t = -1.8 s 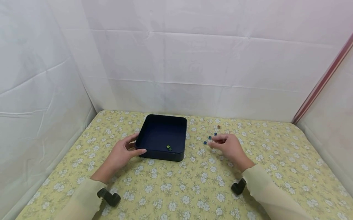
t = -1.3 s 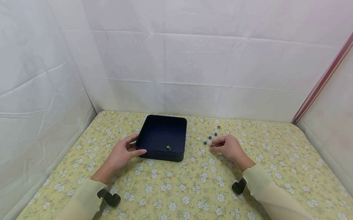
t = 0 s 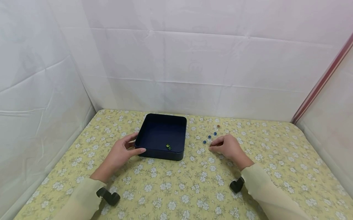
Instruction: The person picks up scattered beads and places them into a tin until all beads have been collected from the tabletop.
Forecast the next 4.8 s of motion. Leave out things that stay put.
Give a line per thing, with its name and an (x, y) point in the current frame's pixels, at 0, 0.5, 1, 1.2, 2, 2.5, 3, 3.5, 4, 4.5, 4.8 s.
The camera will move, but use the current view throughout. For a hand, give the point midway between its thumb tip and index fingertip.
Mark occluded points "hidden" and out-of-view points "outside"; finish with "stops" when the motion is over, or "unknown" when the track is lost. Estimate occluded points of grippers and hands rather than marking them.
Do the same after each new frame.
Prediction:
orange glass bead: (211, 146) (210, 146) (206, 145) (204, 145) (194, 140) (188, 137) (181, 134) (175, 130) (171, 127) (166, 125) (163, 124)
right hand: (205, 146) (204, 146) (200, 145) (198, 145) (188, 141) (182, 138) (177, 135) (171, 131) (167, 129) (162, 126) (159, 125)

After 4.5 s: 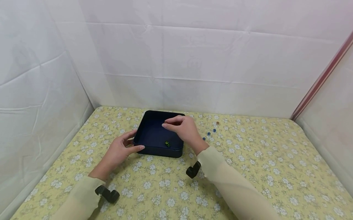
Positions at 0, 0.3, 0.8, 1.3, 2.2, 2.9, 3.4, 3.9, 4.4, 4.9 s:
orange glass bead: (165, 122) (162, 122) (159, 121) (157, 121) (157, 123) (157, 125) (157, 126) (157, 128) stops
right hand: (161, 124) (158, 123) (156, 122) (154, 122) (154, 124) (153, 126) (154, 128) stops

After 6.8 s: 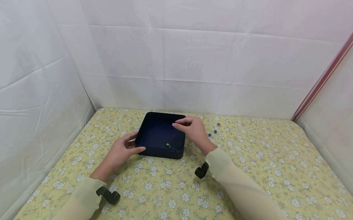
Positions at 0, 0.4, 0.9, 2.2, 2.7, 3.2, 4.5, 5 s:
right hand: (171, 124) (177, 124) (186, 124) (199, 135) (199, 138) (199, 139) (199, 139) (195, 138)

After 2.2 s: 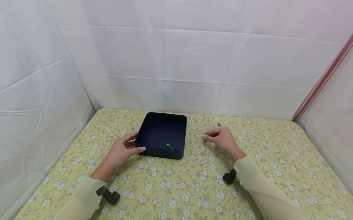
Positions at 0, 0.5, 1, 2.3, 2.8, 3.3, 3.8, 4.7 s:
blue glass bead: (205, 141) (204, 140) (205, 140) (204, 139) (201, 138) (196, 134) (190, 133) (179, 128)
right hand: (199, 135) (199, 138) (200, 140) (199, 139) (196, 138) (191, 135) (185, 133) (175, 129)

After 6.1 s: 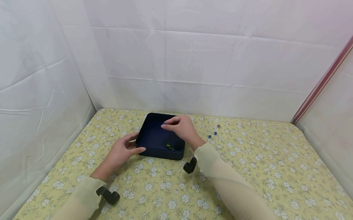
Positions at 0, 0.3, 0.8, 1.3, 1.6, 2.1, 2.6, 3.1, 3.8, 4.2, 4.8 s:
blue glass bead: (163, 124) (161, 123) (156, 126) (155, 127) (155, 129) (158, 130) (159, 132) (159, 135) (162, 140) (162, 140) hidden
right hand: (160, 125) (158, 125) (153, 127) (152, 129) (152, 130) (155, 131) (156, 133) (156, 134) (158, 129) (167, 125) (190, 122)

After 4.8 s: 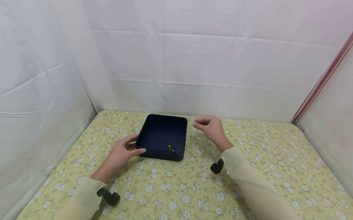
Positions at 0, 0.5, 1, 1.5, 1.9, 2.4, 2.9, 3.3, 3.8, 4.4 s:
right hand: (190, 123) (205, 119) (211, 119) (212, 122) (212, 125) stops

